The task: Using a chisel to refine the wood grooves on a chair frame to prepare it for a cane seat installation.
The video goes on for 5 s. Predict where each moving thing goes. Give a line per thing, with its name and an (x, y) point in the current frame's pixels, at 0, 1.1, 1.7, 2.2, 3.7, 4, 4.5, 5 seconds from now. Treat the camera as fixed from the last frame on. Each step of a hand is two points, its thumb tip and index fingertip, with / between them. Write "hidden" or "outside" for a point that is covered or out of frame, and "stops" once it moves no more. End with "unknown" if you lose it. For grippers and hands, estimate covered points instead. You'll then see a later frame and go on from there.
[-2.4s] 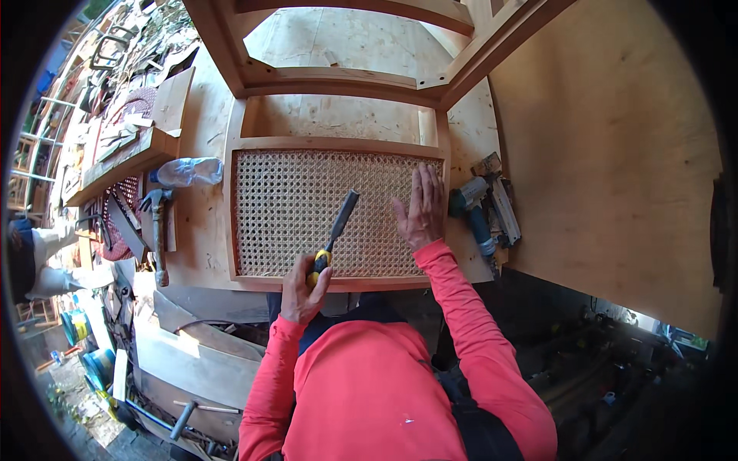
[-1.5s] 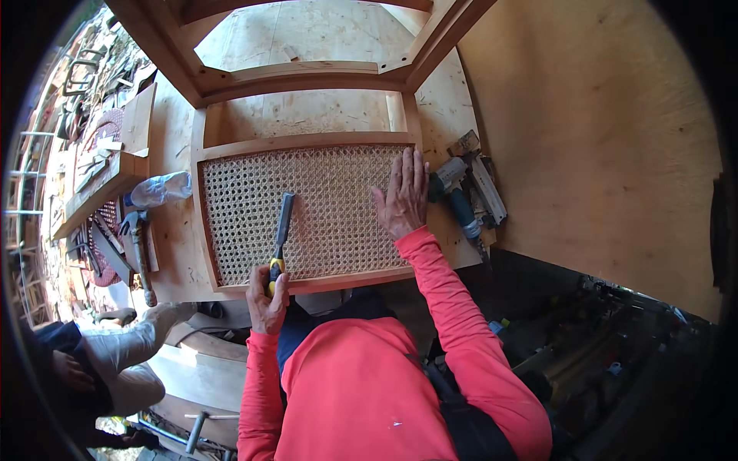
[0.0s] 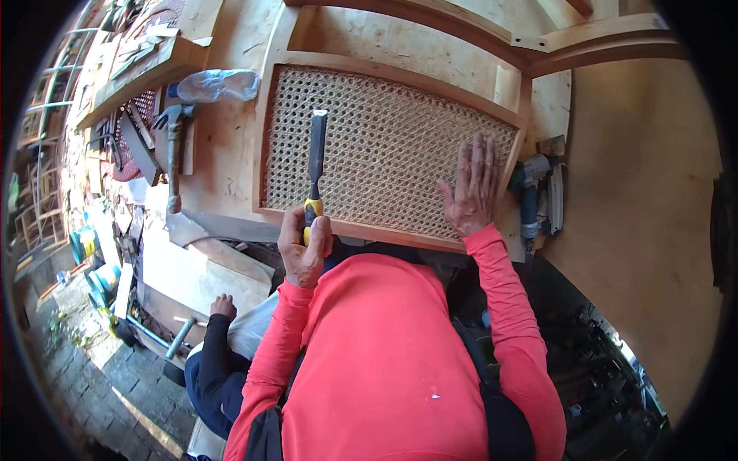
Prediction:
chisel with yellow and black handle: (314, 184) (288, 134) (293, 131) (302, 129) stops
left hand: (318, 215)/(316, 211) (294, 159)/(291, 158) (293, 153)/(296, 156) (304, 149)/(304, 152) (304, 150)/(302, 151) (313, 152)/(305, 151) (310, 151)/(303, 152) (315, 158)/(300, 150)
right hand: (447, 177)/(467, 143) (367, 212)/(335, 200) (355, 215)/(325, 208) (382, 213)/(356, 209) (421, 220)/(395, 213) (423, 219)/(397, 214) (417, 219)/(395, 214) (408, 204)/(389, 187)

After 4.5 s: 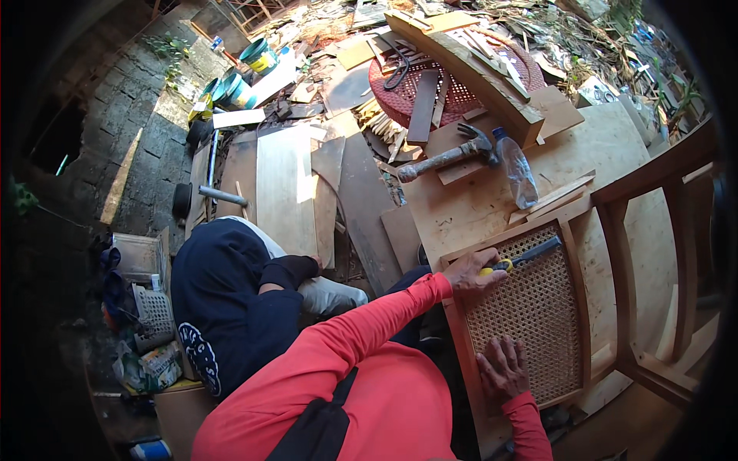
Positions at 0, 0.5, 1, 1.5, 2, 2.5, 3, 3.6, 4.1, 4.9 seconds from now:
chisel with yellow and black handle: (517, 262) (515, 259) (516, 261) (515, 260) (460, 217) (476, 216) stops
left hand: (504, 275)/(495, 266) (501, 280)/(496, 264) (501, 282)/(496, 267) (501, 280)/(497, 264) (451, 235)/(447, 222) (461, 203)/(456, 196) (458, 206)/(458, 202) (463, 213)/(463, 209) stops
right hand: (484, 372)/(480, 356) (497, 360)/(504, 341) (578, 299)/(583, 297) (577, 296)/(582, 307) stops

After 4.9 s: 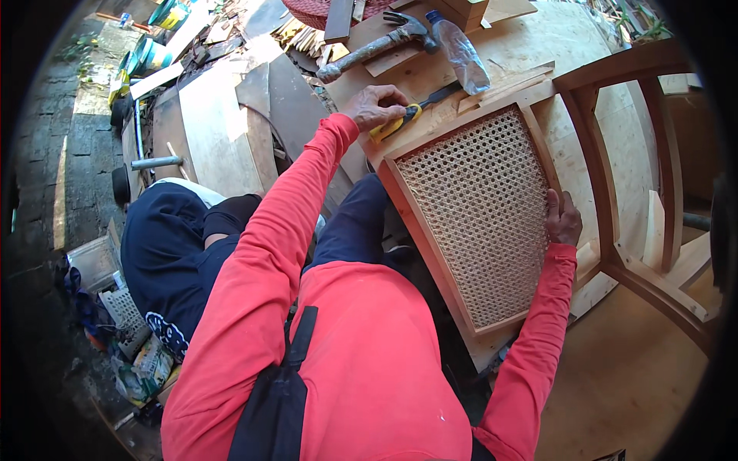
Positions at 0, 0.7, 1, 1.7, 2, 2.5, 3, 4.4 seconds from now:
left hand: (404, 112)/(405, 105) (404, 110)/(405, 105) (403, 109)/(403, 104) (404, 109)/(404, 105) (404, 108)/(404, 104) (403, 109)/(403, 104) (403, 110)/(403, 106) (394, 121)/(387, 107)
right hand: (552, 190)/(557, 199) (552, 189)/(557, 201) (553, 190)/(558, 201) (553, 191)/(558, 200) (553, 190)/(558, 200) (464, 173)/(465, 163) (401, 163)/(404, 160) (407, 177)/(414, 171)

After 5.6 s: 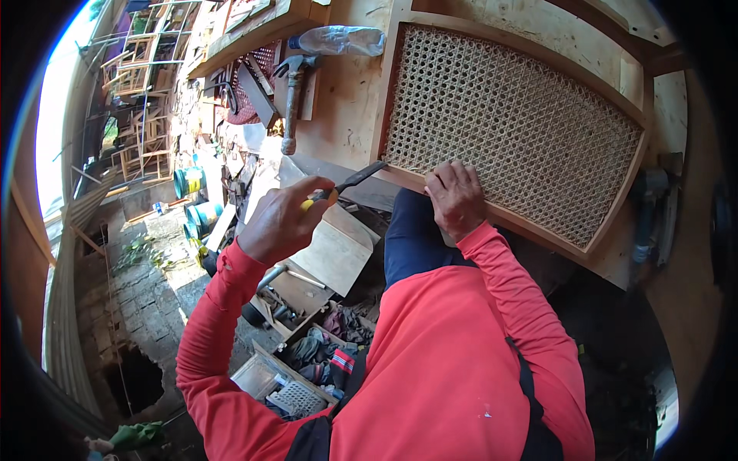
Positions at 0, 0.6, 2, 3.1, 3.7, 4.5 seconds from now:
chisel with yellow and black handle: (339, 189) (345, 180) (342, 242) (349, 137) (348, 110) (348, 110)
flat dark brown wooden slat: (256, 95) (256, 95) (256, 95) (256, 95) (256, 95) (236, 108)
left hand: (323, 205)/(329, 190) (333, 196)/(332, 190) (342, 270)/(339, 250) (362, 162)/(344, 150) (304, 107)/(288, 102) (240, 121)/(247, 116)
right hand: (430, 188)/(431, 178) (429, 189)/(431, 183) (402, 153)/(391, 147) (397, 218)/(388, 215) (338, 99)/(330, 97) (272, 71)/(270, 62)

